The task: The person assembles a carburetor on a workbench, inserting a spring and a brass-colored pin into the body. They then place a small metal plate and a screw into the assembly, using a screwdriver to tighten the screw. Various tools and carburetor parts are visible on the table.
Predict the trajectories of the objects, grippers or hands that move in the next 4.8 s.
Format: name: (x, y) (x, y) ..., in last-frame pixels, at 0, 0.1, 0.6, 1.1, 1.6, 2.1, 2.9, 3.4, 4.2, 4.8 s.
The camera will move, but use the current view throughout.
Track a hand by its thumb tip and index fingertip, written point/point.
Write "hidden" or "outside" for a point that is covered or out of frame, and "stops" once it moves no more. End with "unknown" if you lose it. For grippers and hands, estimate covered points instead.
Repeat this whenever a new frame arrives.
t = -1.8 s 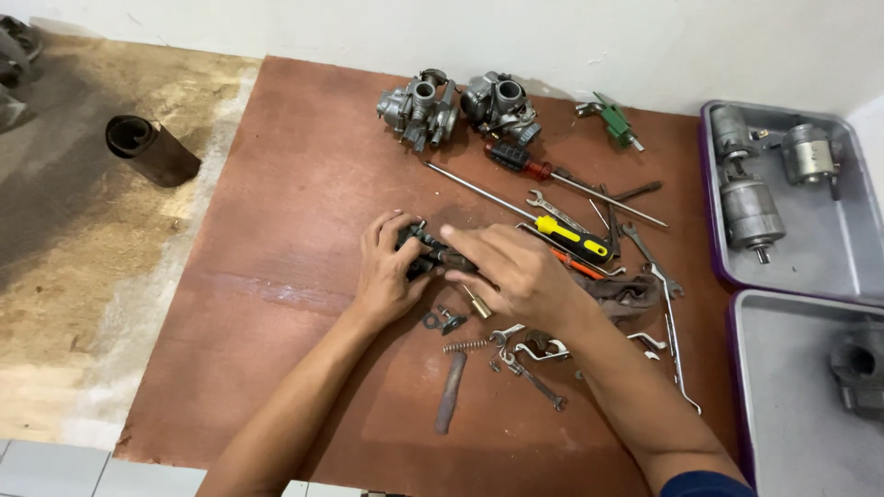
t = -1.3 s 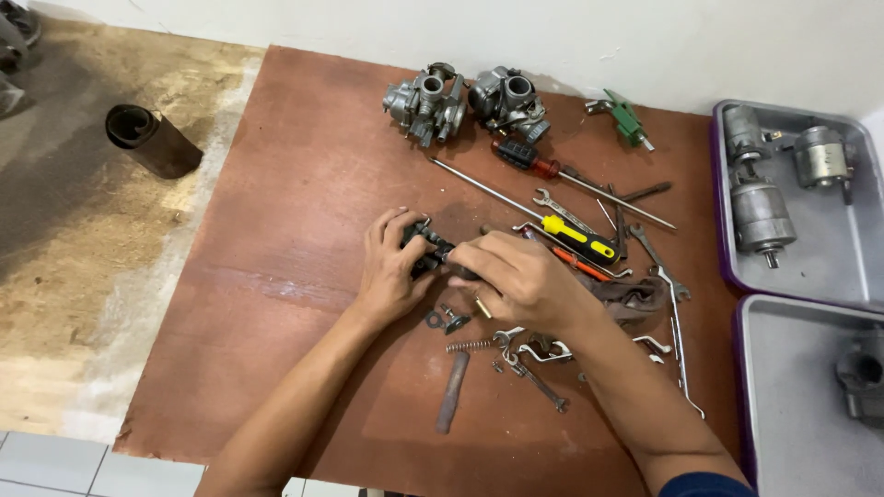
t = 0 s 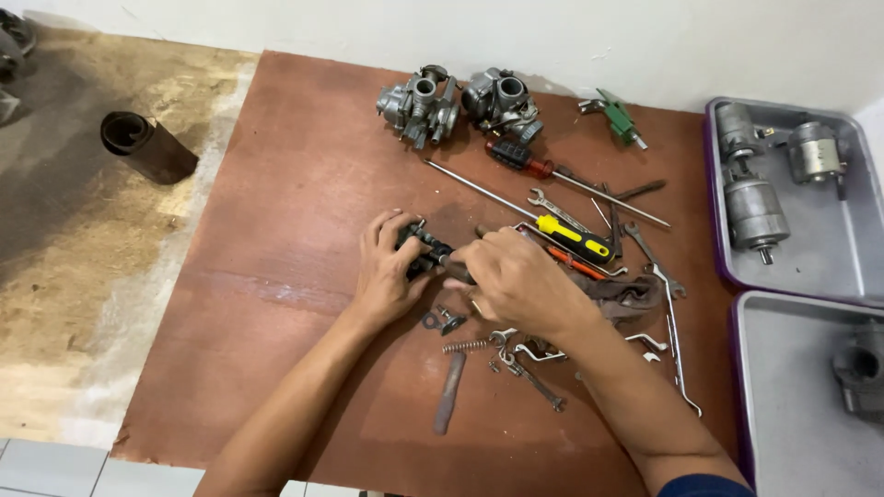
short brown-handled screwdriver: (460, 271) (454, 270) (462, 260) (457, 260) (468, 260) (491, 262) (461, 258) (467, 259) (476, 255) (483, 252)
right hand: (444, 285)/(460, 258) (438, 280)/(458, 252) (448, 280)/(427, 261) (465, 274)/(461, 267) (457, 270)/(467, 251) (491, 274)/(481, 253) (473, 277)/(469, 263) (475, 275)/(471, 267) (457, 278)/(460, 257) (503, 258)/(503, 245)

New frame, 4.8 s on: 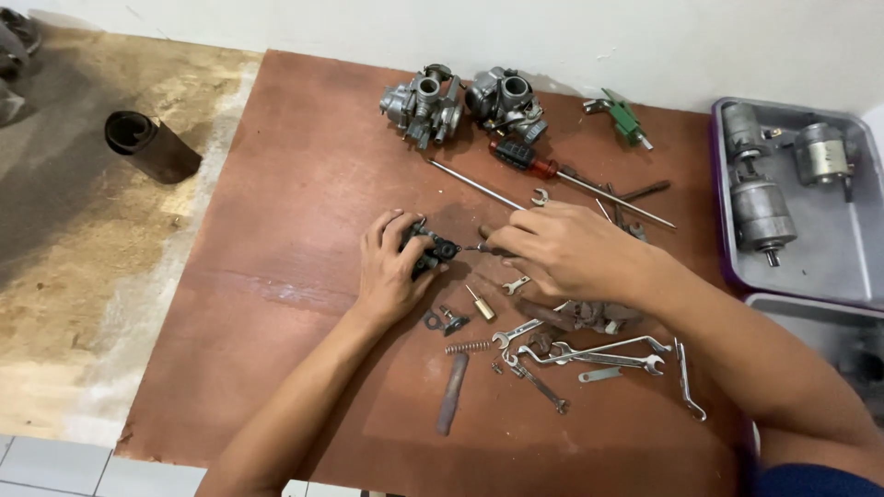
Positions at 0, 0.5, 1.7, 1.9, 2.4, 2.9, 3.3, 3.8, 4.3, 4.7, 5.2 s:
short brown-handled screwdriver: (488, 250) (484, 250) (480, 252) (477, 252) (478, 254) (480, 251) (465, 256) (465, 258) (466, 259) (467, 260) (502, 260)
right hand: (507, 256)/(508, 243) (498, 263)/(507, 249) (479, 269)/(509, 250) (501, 264)/(496, 244) (492, 269)/(506, 253) (492, 262)/(495, 245) (473, 267)/(475, 263) (460, 281)/(462, 276) (468, 271)/(464, 267) (474, 284)/(482, 255) (504, 275)/(507, 250)

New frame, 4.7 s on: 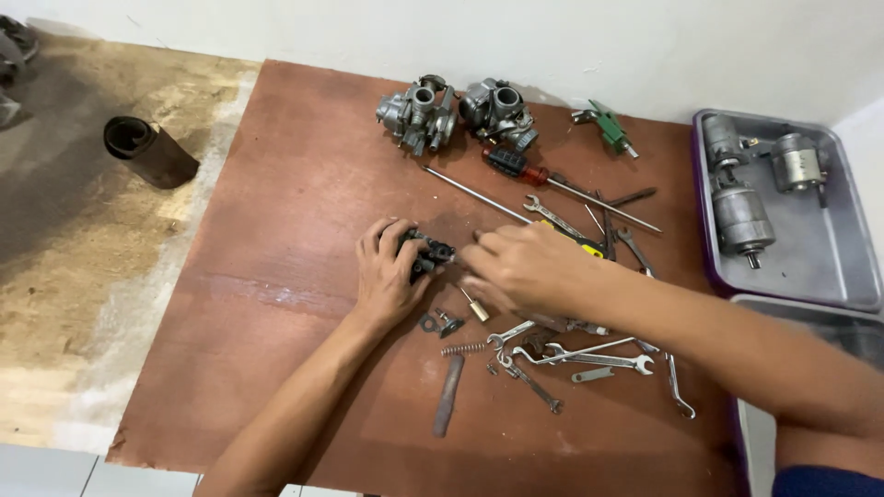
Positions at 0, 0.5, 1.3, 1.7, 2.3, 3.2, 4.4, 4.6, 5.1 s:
small dark grey carburetor body: (421, 253) (424, 250) (416, 249) (417, 245) (418, 236) (419, 234) (415, 237) stops
short brown-handled screwdriver: (463, 261) (504, 265) (513, 294) (509, 293) (515, 284) (541, 281) stops
left hand: (435, 269)/(425, 249) (446, 273)/(429, 243) (428, 280)/(407, 209) (431, 271)/(408, 209) (429, 259)/(411, 201) (427, 260)/(411, 202) (375, 227)/(389, 197) (370, 223)/(385, 195) (386, 232)/(401, 200)
right hand: (469, 284)/(477, 257) (499, 277)/(501, 253) (512, 295)/(514, 266) (531, 283)/(529, 261) (542, 278)/(536, 265) (503, 312)/(501, 301) (473, 309)/(483, 290) (467, 279)/(468, 239) (433, 256)/(436, 236)

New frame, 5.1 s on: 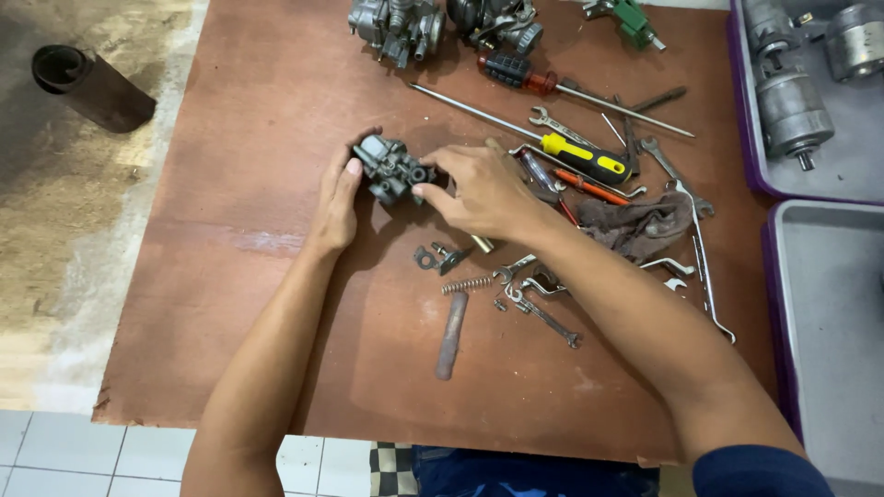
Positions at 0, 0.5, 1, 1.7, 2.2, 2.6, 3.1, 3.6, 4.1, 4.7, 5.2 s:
dirty grey-brown rag: (637, 224) (637, 224) (617, 234) (629, 226) (549, 216) (431, 209) (432, 204) (428, 200) (427, 191) (442, 193) (445, 193)
left hand: (362, 166)/(378, 128) (398, 175)/(372, 122) (397, 173)/(374, 124) (387, 174)/(369, 124) (394, 172)/(369, 120) (393, 172)/(368, 122) (396, 174)/(369, 122) (397, 176)/(370, 124) (397, 175)/(369, 124) (402, 178)/(365, 125) (398, 171)/(363, 127)
right hand: (420, 189)/(422, 166) (469, 167)/(464, 155) (613, 215)/(625, 205) (662, 206)/(658, 196) (547, 181)/(542, 176) (423, 191)/(431, 190) (419, 191)/(422, 189) (427, 194)/(424, 191) (414, 208)/(417, 184) (433, 184)/(423, 186) (450, 188)/(450, 188)

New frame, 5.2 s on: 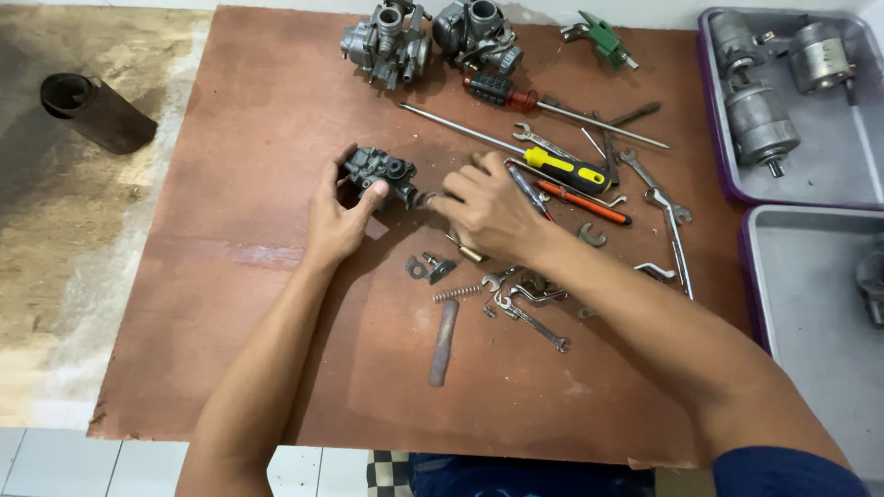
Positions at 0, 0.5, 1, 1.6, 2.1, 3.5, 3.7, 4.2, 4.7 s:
dirty grey-brown rag: (431, 203) (529, 184) (542, 176) stops
metal coil spring: (457, 293) (457, 293) (457, 293) (459, 292) (457, 289) (452, 216) (442, 207) (433, 199) (422, 204)
right hand: (437, 199)/(438, 200) (540, 155)/(542, 136) (473, 258)/(478, 229) (478, 300)/(470, 278) (472, 287)/(467, 280) (456, 226)/(444, 188) (449, 215)/(441, 185) (432, 203)/(431, 196) (442, 222)/(432, 199)

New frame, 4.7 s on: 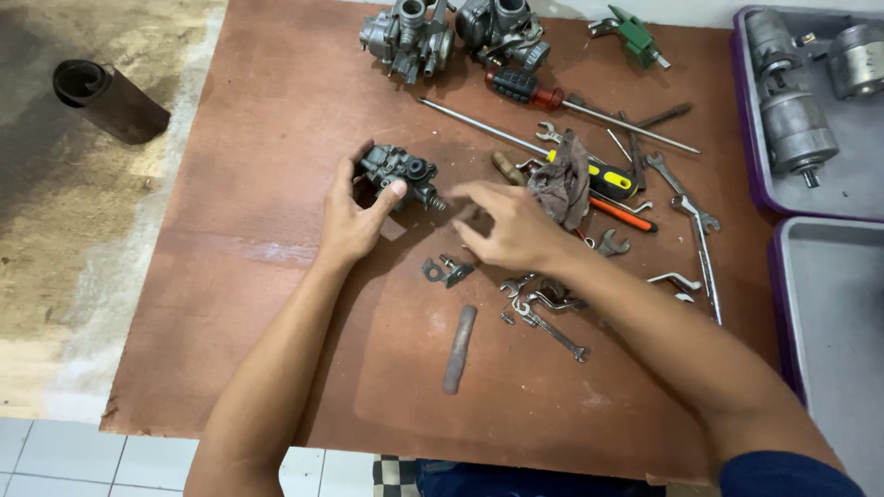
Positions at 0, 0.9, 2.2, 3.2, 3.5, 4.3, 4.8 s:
metal coil spring: (437, 203) (451, 198) hidden (490, 215) (490, 215) (490, 221) (448, 216)
left hand: (405, 185)/(370, 140) (403, 182)/(369, 138) (387, 202)/(374, 145) (403, 195)/(373, 142) stops
right hand: (456, 222)/(447, 198) (457, 206)/(459, 197) (440, 275)/(455, 266) (402, 300)/(414, 270) (413, 292)/(428, 277) (499, 210)/(505, 207) (461, 225)/(460, 213)

